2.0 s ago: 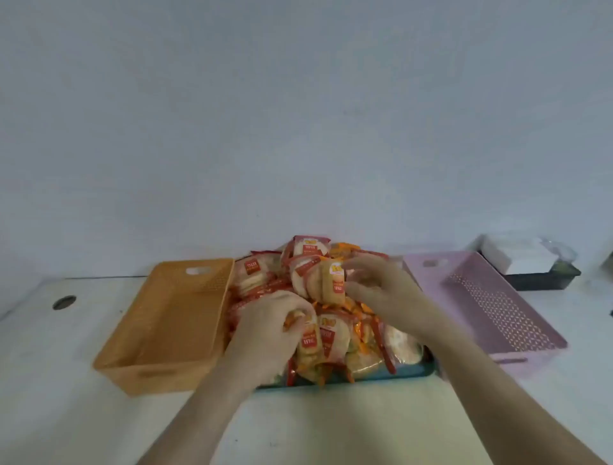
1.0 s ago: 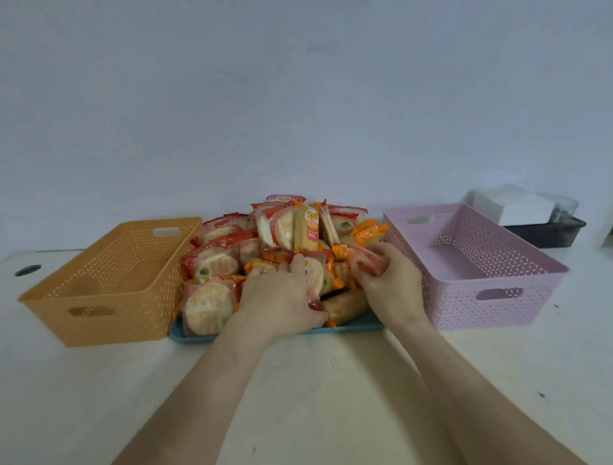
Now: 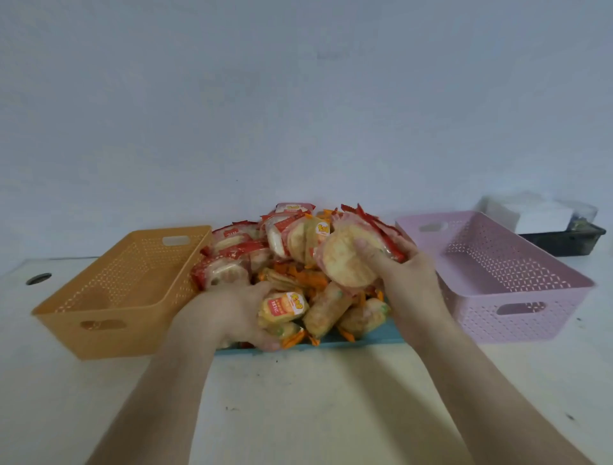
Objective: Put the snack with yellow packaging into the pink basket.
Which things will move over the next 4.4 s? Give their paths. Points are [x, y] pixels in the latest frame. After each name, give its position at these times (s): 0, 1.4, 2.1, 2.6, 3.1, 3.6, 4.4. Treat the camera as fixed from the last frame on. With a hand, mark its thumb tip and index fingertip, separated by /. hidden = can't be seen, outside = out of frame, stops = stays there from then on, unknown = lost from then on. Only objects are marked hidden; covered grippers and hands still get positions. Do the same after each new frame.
red-wrapped round rice cracker: [349, 255] [173, 218] [125, 294] hidden hidden hidden hidden
red-wrapped round rice cracker: [378, 235] [186, 221] [161, 296] hidden hidden hidden hidden
bunch of red-wrapped rice crackers: [230, 257] [230, 257] [239, 239] [234, 221] [158, 267] stops
bunch of yellow snack packets: hidden hidden hidden hidden hidden [309, 301] [309, 259]
left hand: [277, 348]/[276, 286] [184, 244]/[173, 187] [246, 273]/[243, 229] [218, 205]/[217, 178] [131, 233]/[129, 221] [307, 345]/[305, 261] [281, 250]/[275, 229]
right hand: [355, 243]/[362, 231] [267, 263]/[276, 222] [261, 256]/[244, 215] [248, 196]/[241, 183] [190, 236]/[166, 195] [324, 328]/[304, 257] [335, 256]/[342, 234]

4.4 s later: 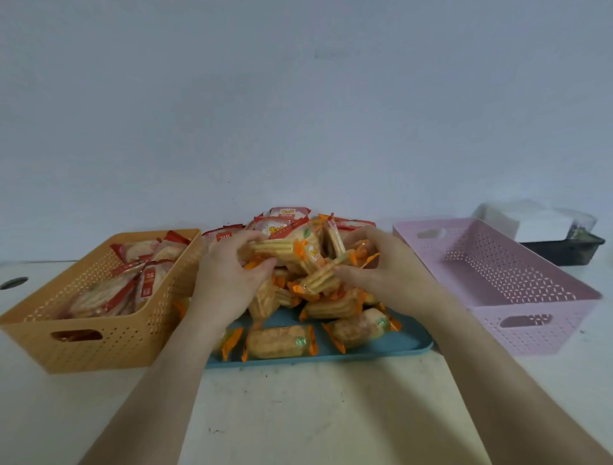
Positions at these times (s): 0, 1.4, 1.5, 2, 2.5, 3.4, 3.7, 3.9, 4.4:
bunch of yellow snack packets: [305, 267] [322, 299] [318, 294] [335, 302] [472, 180] [477, 280] stops
bunch of yellow snack packets: hidden hidden hidden hidden [390, 306] [357, 303] [346, 303] [336, 311] [323, 296]
left hand: [276, 258]/[270, 235] [296, 354]/[299, 325] [285, 328]/[282, 310] [353, 335]/[346, 294] [523, 215]/[479, 164] [346, 320]/[351, 259] [333, 320]/[340, 286] [321, 331]/[323, 299] [304, 302]/[301, 289]
right hand: [332, 265]/[340, 241] [341, 283]/[358, 265] [345, 283]/[360, 265] [345, 271]/[344, 272] [533, 128]/[519, 144] [347, 322]/[361, 247] [355, 347]/[348, 272] [346, 344]/[346, 275] [342, 301]/[353, 270]

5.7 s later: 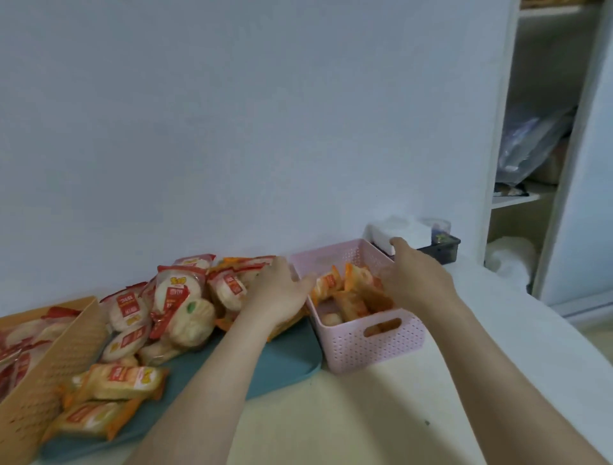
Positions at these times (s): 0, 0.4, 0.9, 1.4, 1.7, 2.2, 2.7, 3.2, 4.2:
pink plastic basket: [358, 307] [360, 288] [237, 352] [221, 380] [237, 370] stops
left hand: [316, 271]/[300, 264] [315, 296]/[321, 299] [164, 374]/[188, 358] [159, 385]/[150, 345] [217, 392]/[214, 381] [201, 407]/[233, 376] [212, 420]/[227, 386] [199, 385]/[220, 381] [238, 410]/[249, 390]
right hand: [390, 264]/[392, 245] [415, 276]/[406, 255] [300, 333]/[283, 293] [220, 355]/[230, 329] [227, 397]/[232, 368] [258, 385]/[237, 364] [233, 397]/[227, 373] [206, 422]/[203, 406] [240, 402]/[233, 379]

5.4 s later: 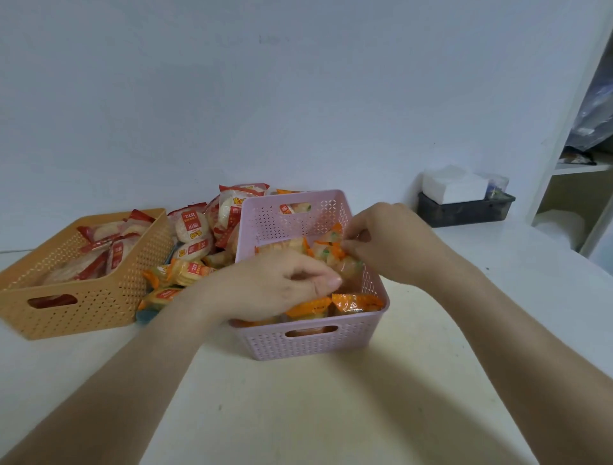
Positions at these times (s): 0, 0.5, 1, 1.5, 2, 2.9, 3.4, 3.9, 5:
left hand: [343, 277]/[344, 301] [349, 259]/[327, 273] [281, 254]/[300, 249] [306, 271]/[297, 291] [316, 265]/[330, 255] [307, 286]/[296, 293] [296, 236]/[293, 236] [290, 247]/[294, 237] [294, 242]/[300, 236]
right hand: [342, 240]/[344, 248] [360, 261]/[340, 271] [345, 255]/[326, 258] [330, 263]/[329, 275] [307, 282]/[304, 289] [294, 284]/[302, 293] [321, 231]/[312, 219] [315, 253]/[311, 237] [311, 229]/[315, 228]

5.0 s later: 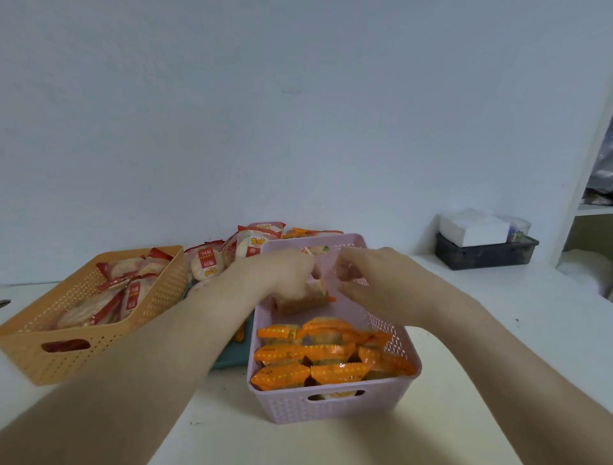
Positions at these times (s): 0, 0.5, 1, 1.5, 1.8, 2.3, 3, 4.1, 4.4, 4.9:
bunch of yellow snack packets: [183, 334] [183, 334] [183, 334] [183, 334] [183, 334] [183, 334] [220, 324] [325, 265] [342, 318] [342, 318]
left hand: [312, 286]/[318, 279] [345, 276]/[335, 240] [349, 331]/[340, 328] [346, 321]/[342, 322] [278, 287]/[284, 266] [248, 299]/[255, 280] [221, 337]/[207, 300] [325, 233]/[318, 220] [273, 202]/[288, 205] [313, 240]/[302, 230]
right hand: [334, 278]/[337, 276] [343, 260]/[341, 235] [348, 312]/[345, 301] [370, 311]/[347, 302] [353, 297]/[344, 274] [366, 274]/[370, 250] [221, 336]/[213, 311] [335, 284]/[316, 234] [370, 211]/[361, 205] [353, 264]/[344, 234]

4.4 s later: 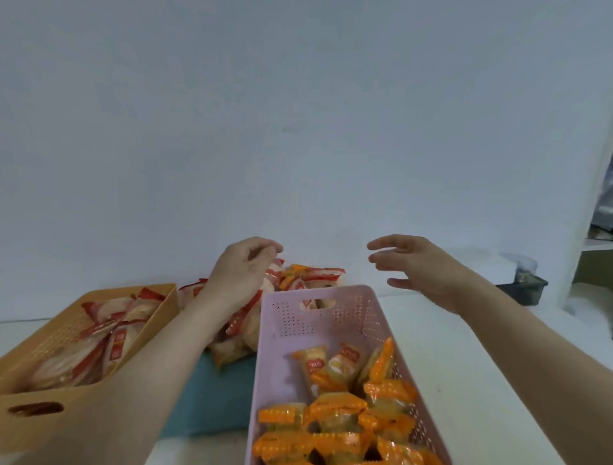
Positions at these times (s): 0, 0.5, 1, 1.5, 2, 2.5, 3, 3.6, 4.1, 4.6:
pair of yellow snack packets: hidden hidden [286, 288] [284, 277] [288, 251] [294, 365] [285, 366] [288, 379] stops
pair of yellow snack packets: hidden [353, 287] [348, 292] [362, 283] [387, 230] [334, 343] [312, 355] [314, 326] [361, 324] [347, 351]
left hand: [272, 245]/[288, 248] [313, 278]/[301, 266] [283, 278]/[303, 275] [283, 277]/[300, 266] [288, 246]/[299, 209] [304, 341]/[319, 345] [289, 384]/[304, 349] [317, 350]/[289, 381] [333, 358]/[322, 353] [318, 354]/[313, 359]
right hand: [374, 256]/[364, 248] [355, 304]/[345, 271] [359, 319]/[343, 286] [356, 298]/[352, 281] [380, 243]/[377, 222] [342, 324]/[330, 309] [329, 374]/[309, 322] [339, 324]/[300, 293] [374, 292]/[353, 262] [355, 321]/[335, 311]

